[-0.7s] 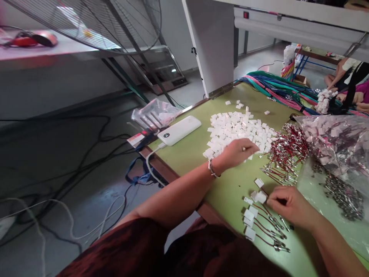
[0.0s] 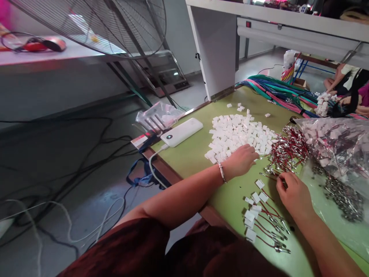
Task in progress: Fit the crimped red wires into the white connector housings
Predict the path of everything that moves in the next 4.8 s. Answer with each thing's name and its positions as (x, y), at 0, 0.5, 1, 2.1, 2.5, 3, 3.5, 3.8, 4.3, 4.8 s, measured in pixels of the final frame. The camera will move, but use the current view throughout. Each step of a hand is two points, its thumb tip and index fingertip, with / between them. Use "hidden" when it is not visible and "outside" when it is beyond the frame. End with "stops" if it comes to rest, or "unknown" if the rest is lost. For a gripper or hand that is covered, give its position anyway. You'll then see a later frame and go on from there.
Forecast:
white connector housing: hidden (260, 160) (268, 169) (263, 198) (257, 196) (257, 196) (257, 196) (257, 196) hidden hidden
crimped red wire: (276, 176) (275, 176) (279, 177) (273, 203) (271, 208) (271, 208) (271, 208) (271, 208) hidden hidden
white connector housing: hidden hidden hidden hidden (246, 162) (262, 168) (264, 171) (266, 177) (257, 196) (257, 197)
crimped red wire: hidden hidden hidden hidden (271, 178) (275, 175) (274, 175) (273, 180) (267, 200) (271, 205)
left hand: (256, 163)/(257, 161) (259, 161)/(263, 165) (269, 172)/(273, 170) (250, 151)/(247, 154) (245, 166)/(246, 164) (265, 176)/(263, 168) (267, 178)/(266, 172) (269, 185)/(269, 178) (254, 160)/(252, 155) (251, 163)/(252, 161)
right hand: (280, 179)/(278, 181) (279, 179)/(277, 183) (279, 181)/(278, 188) (271, 192)/(270, 201) (273, 180)/(272, 181) (277, 180)/(275, 184) (278, 181)/(275, 182) (276, 183)/(273, 188) (270, 192)/(268, 197) (279, 176)/(278, 179)

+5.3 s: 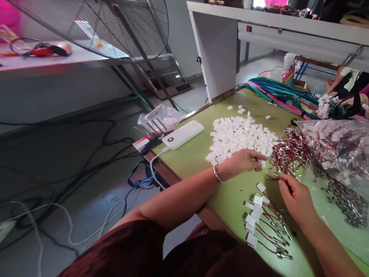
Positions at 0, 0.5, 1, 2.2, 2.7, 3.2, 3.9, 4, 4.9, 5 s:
white connector housing: (263, 164) (264, 169) (264, 176) (257, 203) stops
crimped red wire: (276, 178) (274, 179) (274, 185) (268, 207) (272, 210) (272, 210) (272, 210) (272, 210) hidden hidden
white connector housing: hidden hidden hidden hidden hidden hidden (267, 167) (267, 169) (265, 185) (267, 185)
crimped red wire: hidden hidden hidden hidden (274, 176) (273, 176) (279, 177) (278, 177) (276, 191) (278, 187)
left hand: (263, 166)/(267, 162) (266, 172)/(270, 169) (264, 182)/(268, 178) (256, 154)/(258, 152) (251, 152)/(252, 155) (258, 160)/(257, 159) (270, 174)/(268, 167) (270, 176)/(269, 169) (265, 197)/(268, 189) (266, 195)/(270, 186)
right hand: (280, 182)/(276, 181) (278, 184)/(275, 189) (275, 186)/(278, 197) (264, 199)/(264, 205) (279, 179)/(279, 182) (277, 180)/(277, 184) (281, 179)/(280, 187) (280, 180)/(279, 190) (278, 192)/(281, 202) (281, 186)/(281, 195)

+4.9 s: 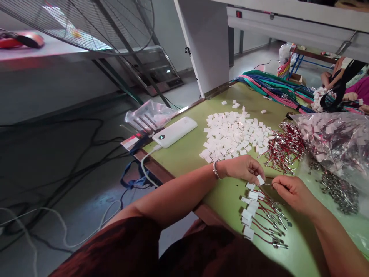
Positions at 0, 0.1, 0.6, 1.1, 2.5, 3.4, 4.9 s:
white connector housing: (261, 179) (263, 180) (264, 173) (264, 176) (253, 195) stops
crimped red wire: (272, 185) (273, 181) (273, 176) (272, 179) (266, 200) (266, 200) hidden
white connector housing: hidden hidden hidden hidden (248, 145) (261, 168) (251, 184)
crimped red wire: hidden hidden hidden hidden (271, 174) (270, 175) (264, 195)
left hand: (260, 192)/(264, 183) (261, 189)/(265, 181) (266, 179)/(265, 173) (266, 181)/(266, 175) (239, 154)/(246, 156) (265, 166)/(265, 167) (256, 158)/(258, 151)
right hand: (274, 186)/(276, 195) (276, 180)/(277, 189) (277, 177)/(276, 182) (273, 180)/(273, 188) (273, 178)/(273, 181) (274, 179)/(270, 180) (287, 169)/(290, 173)

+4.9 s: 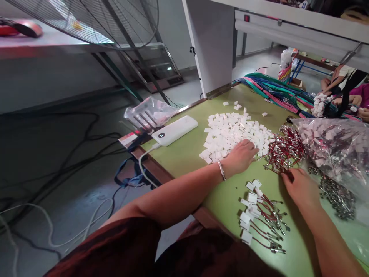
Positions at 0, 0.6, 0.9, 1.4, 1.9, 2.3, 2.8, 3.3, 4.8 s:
white connector housing: hidden hidden (252, 155) (263, 168) (266, 175) (266, 176) (253, 198) (253, 198) hidden
crimped red wire: hidden (270, 178) (269, 175) (271, 176) (271, 179) (272, 179) (266, 206) (266, 206) hidden
left hand: (256, 160)/(258, 153) (254, 157)/(256, 153) (260, 160)/(258, 160) (265, 168)/(266, 166) (267, 177)/(270, 176) (268, 181)/(273, 175) (235, 167)/(229, 163) (249, 162)/(245, 163) (271, 181)/(269, 178)
right hand: (286, 173)/(288, 177) (275, 177)/(272, 177) (271, 176)/(269, 178) (271, 179)/(270, 183) (269, 180)/(270, 189) (268, 183)/(270, 194) (278, 177)/(276, 178) (281, 178)/(277, 179) (303, 181)/(302, 189)

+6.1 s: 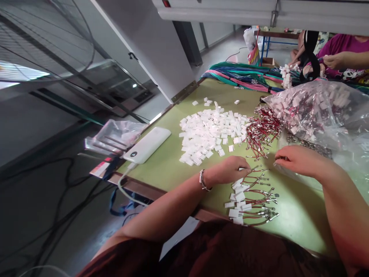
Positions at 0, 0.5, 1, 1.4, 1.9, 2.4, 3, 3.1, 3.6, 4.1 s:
crimped red wire: hidden hidden hidden (266, 141) (257, 129) (264, 149) (263, 155) (263, 156) (251, 171) (251, 171)
left hand: (251, 171)/(249, 177) (261, 198)/(262, 200) (255, 152)/(260, 156) (265, 138)/(265, 141) (262, 126)/(259, 128) (265, 152)/(263, 154) (259, 159)/(260, 164) (257, 158)/(261, 164) (255, 147)/(253, 148) (259, 152)/(258, 159)

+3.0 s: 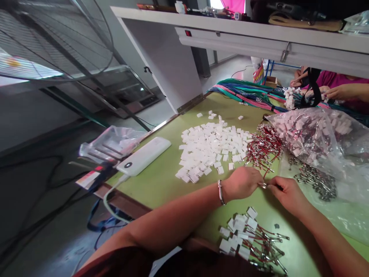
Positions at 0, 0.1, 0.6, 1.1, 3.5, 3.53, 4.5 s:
crimped red wire: (265, 178) (264, 179) (251, 195) stops
crimped red wire: hidden hidden (262, 167) (262, 172) (259, 196) stops
crimped red wire: hidden hidden hidden hidden (269, 165) (269, 165) (266, 174)
left hand: (260, 181)/(261, 187) (258, 181)/(261, 187) (256, 168)/(254, 168) (260, 174)/(259, 182) (266, 169)/(266, 171) (267, 168)/(267, 171) (266, 175)/(265, 181)
right hand: (268, 185)/(269, 192) (267, 185)/(268, 193) (283, 177)/(279, 178) (292, 174)/(290, 175) unknown

